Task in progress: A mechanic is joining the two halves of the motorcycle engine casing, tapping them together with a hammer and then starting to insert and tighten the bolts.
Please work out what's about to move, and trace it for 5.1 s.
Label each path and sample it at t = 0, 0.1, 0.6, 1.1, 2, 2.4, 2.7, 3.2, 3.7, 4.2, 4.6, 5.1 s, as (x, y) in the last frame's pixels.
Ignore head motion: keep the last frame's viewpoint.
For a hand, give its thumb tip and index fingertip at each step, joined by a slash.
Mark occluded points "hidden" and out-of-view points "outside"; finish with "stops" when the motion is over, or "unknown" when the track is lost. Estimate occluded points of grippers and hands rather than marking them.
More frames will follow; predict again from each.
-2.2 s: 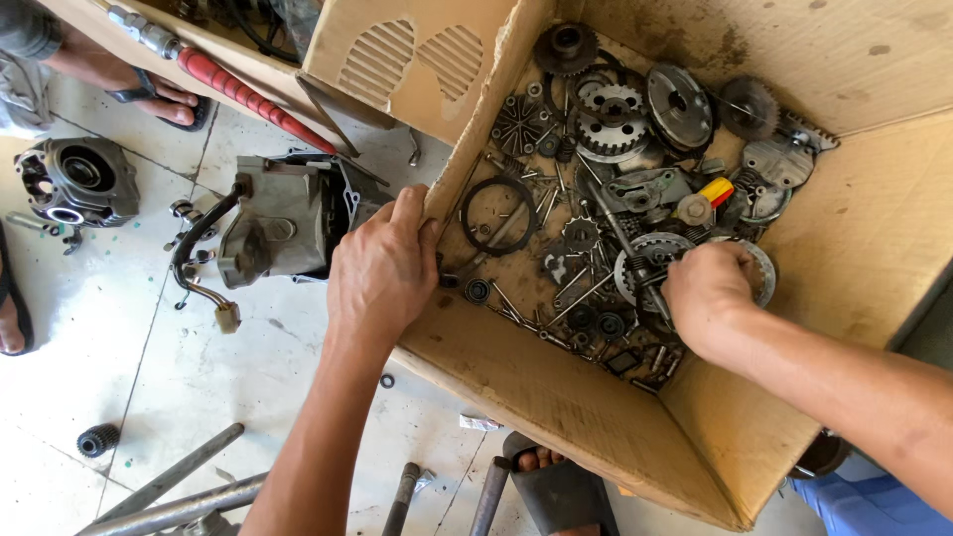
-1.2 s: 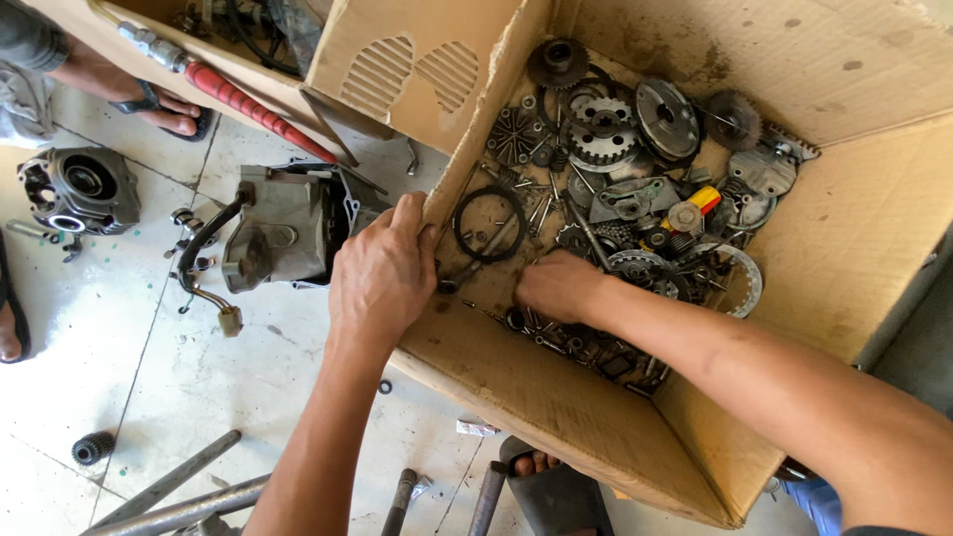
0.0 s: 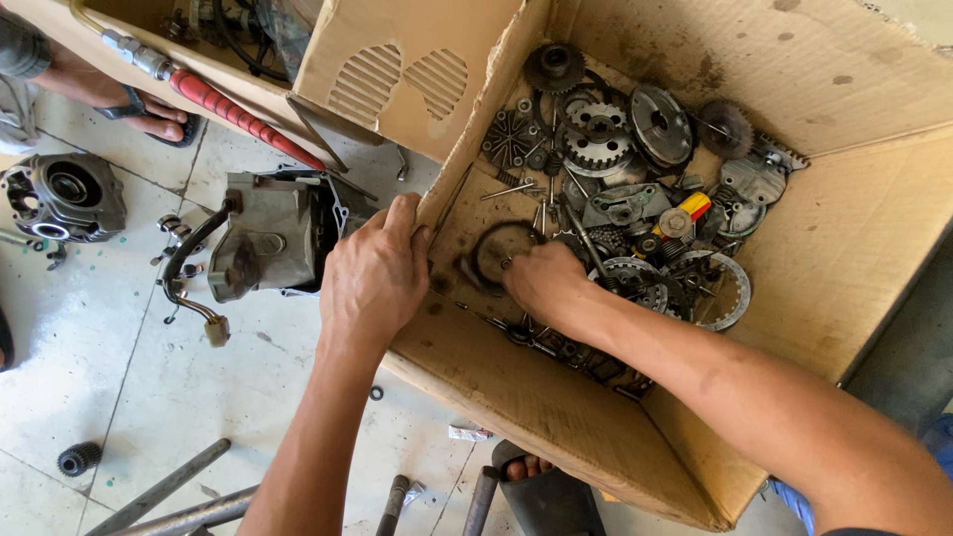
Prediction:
cardboard box of engine parts: (655, 238) (655, 238) (655, 238) (655, 238) (655, 238) (655, 238) (655, 238) (655, 238) (626, 224) (574, 333) (596, 239) (634, 270)
thin black metal ring: (506, 255) (504, 220) (512, 233) stops
left hand: (421, 242)/(417, 218) (423, 241)/(416, 218) (424, 243)/(416, 218) (422, 244)/(415, 217) (421, 246)/(415, 219) (414, 235)/(385, 208) (346, 276)/(440, 263) (424, 419)/(425, 409) (424, 432)/(402, 421) outside outside outside
right hand: (528, 289)/(532, 299) (537, 271)/(537, 278) (534, 301)/(515, 285) (515, 287)/(503, 289) (539, 296)/(543, 308) (555, 276)/(545, 270) (434, 379)/(381, 297) (691, 420)/(664, 354) (709, 439)/(697, 422) (625, 426)/(631, 401) (614, 432)/(615, 391) (608, 480)/(594, 481)

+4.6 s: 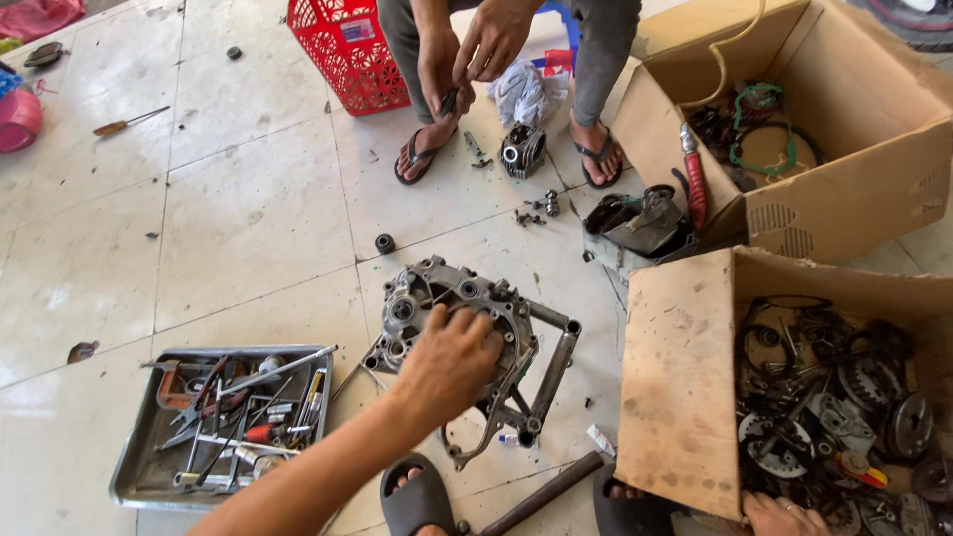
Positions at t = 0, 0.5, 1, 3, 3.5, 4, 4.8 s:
cardboard box of engine parts: (812, 399) (850, 412) (794, 386) stops
small black roller wheel: hidden hidden hidden (294, 473) (302, 439) (313, 462) (332, 501)
left hand: (481, 379)/(497, 340) (472, 369)/(490, 346) (496, 202)/(488, 201) (308, 481)/(304, 468) (310, 452)/(311, 439) (305, 512)/(303, 492) (344, 504)/(340, 493)
right hand: (726, 530)/(743, 509) (732, 527)/(719, 520) (660, 397)/(668, 368) unknown

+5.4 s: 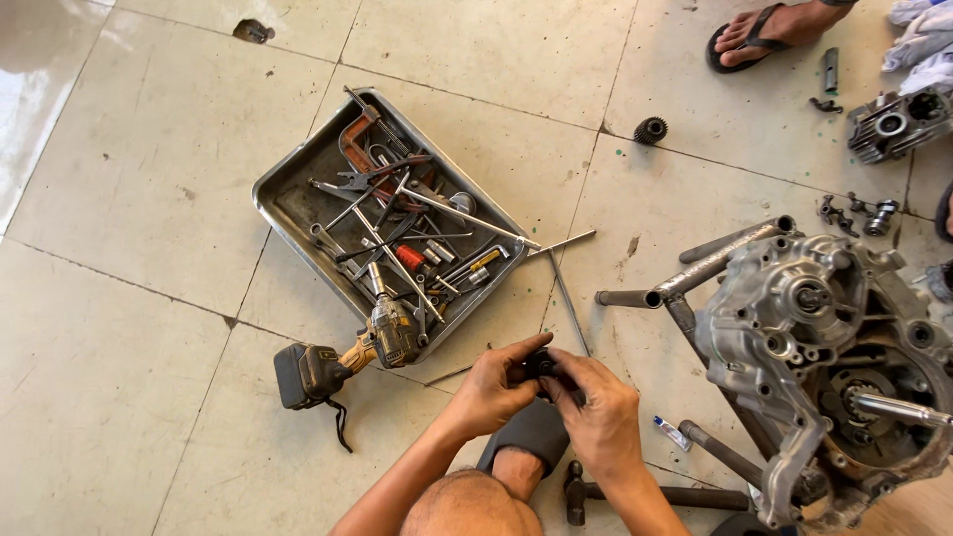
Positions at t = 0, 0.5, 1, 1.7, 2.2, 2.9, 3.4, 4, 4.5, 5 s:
small black roller wheel: (536, 366) (494, 350) (505, 367) (597, 388) outside outside outside (922, 387) (910, 387) (900, 379)
L-shaped hex key: (450, 375) hidden hidden (655, 522) outside outside outside outside outside outside
left hand: (536, 392)/(552, 343) (501, 360)/(504, 337) (508, 390)/(503, 400) (609, 412)/(630, 399) outside outside outside (924, 416)/(940, 409) (909, 407)/(922, 399) (893, 402)/(898, 393)
right hand: (548, 388)/(553, 359) (494, 389)/(494, 390) (514, 413)/(511, 394) (685, 528)/(658, 517) outside outside outside outside outside outside

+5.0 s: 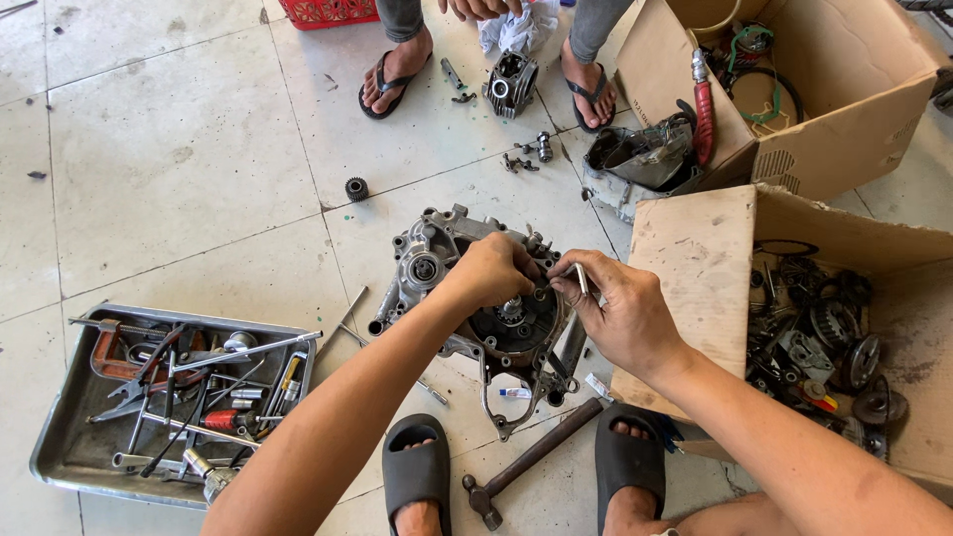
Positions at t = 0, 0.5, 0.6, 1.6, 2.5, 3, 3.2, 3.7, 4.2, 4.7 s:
small black roller wheel: (530, 275) hidden hidden (534, 300) stops
L-shaped hex key: (576, 271) (585, 263) (586, 263) (571, 273) (576, 268) (574, 267) (563, 267) (573, 277) (582, 258) (558, 263)
left hand: (535, 294)/(538, 284) (526, 292)/(523, 276) (530, 293)/(527, 278) (538, 321)/(543, 292) stops

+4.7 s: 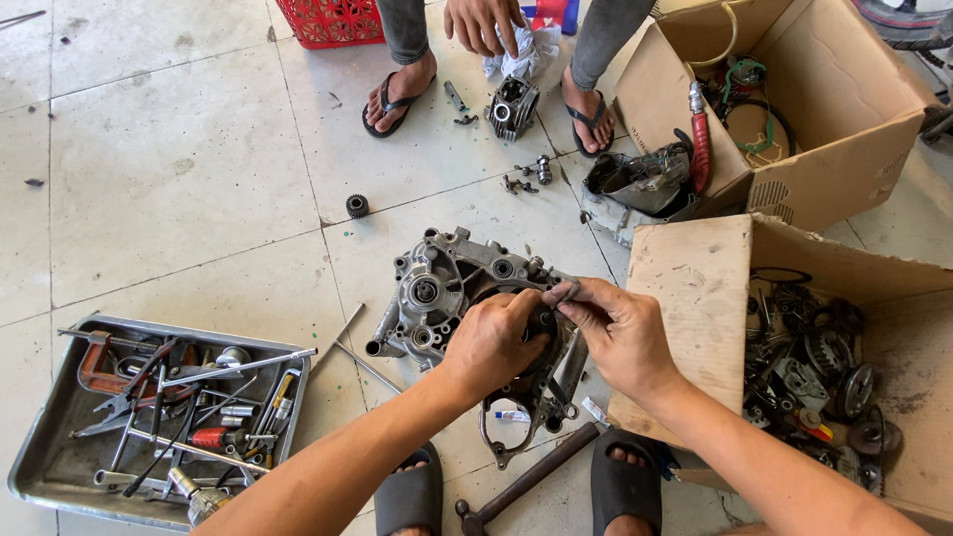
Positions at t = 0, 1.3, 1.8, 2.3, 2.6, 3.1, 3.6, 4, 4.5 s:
L-shaped hex key: (563, 292) (588, 312) (582, 304) (587, 286) (575, 297) (577, 292) (593, 308) (570, 307) (589, 295)
left hand: (543, 346)/(539, 314) (553, 329)/(554, 326) (552, 324)/(556, 324) (555, 317)/(564, 315) (555, 318)/(564, 315) (555, 317)/(565, 312) (554, 320)/(566, 318) (564, 321)/(570, 314) (554, 322)/(558, 318)
right hand: (560, 305)/(554, 300) (556, 320)/(550, 309) (567, 324)/(554, 305) (604, 278)/(569, 259) (546, 308)/(552, 294) (593, 301)/(568, 271) (581, 338)/(573, 311) (572, 264)/(556, 244) (568, 314)/(547, 298)

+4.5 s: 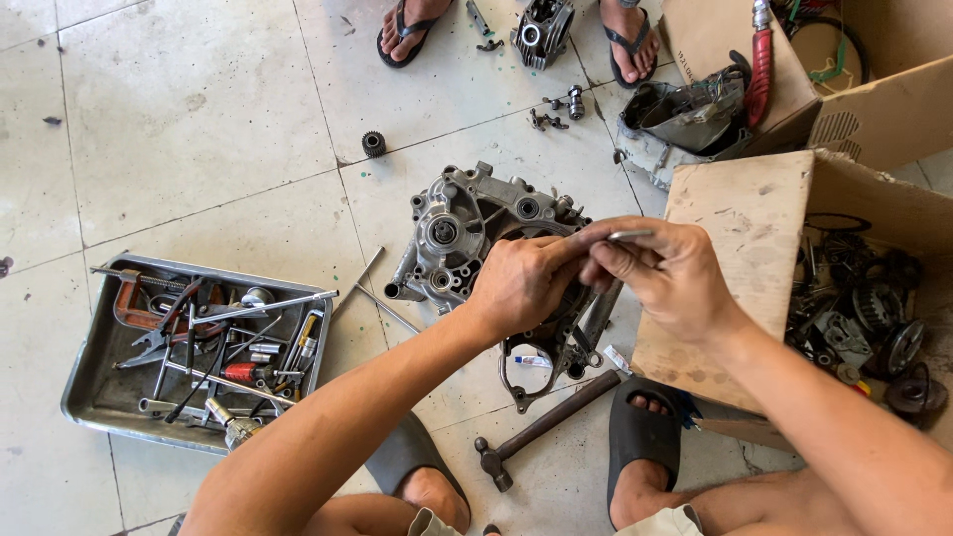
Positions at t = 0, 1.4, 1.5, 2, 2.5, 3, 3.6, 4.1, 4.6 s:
L-shaped hex key: (622, 237) (590, 248) (585, 240) (599, 252) (613, 248) (608, 250) (594, 232) (598, 240) (617, 255)
left hand: (580, 267)/(585, 263) (575, 273)/(570, 277) (571, 272)/(567, 274) (582, 268)/(590, 259) (584, 264)/(596, 253) (580, 263)/(592, 258) (587, 267)/(595, 249) (589, 269)/(589, 254) (581, 265)/(592, 256)
right hand: (598, 257)/(575, 239) (572, 287)/(577, 263) (549, 263)/(563, 249) (614, 225)/(585, 220) (589, 242)/(640, 291) (611, 276)/(594, 256) (581, 234)/(597, 221) (606, 223)/(591, 228) (582, 237)/(628, 282)

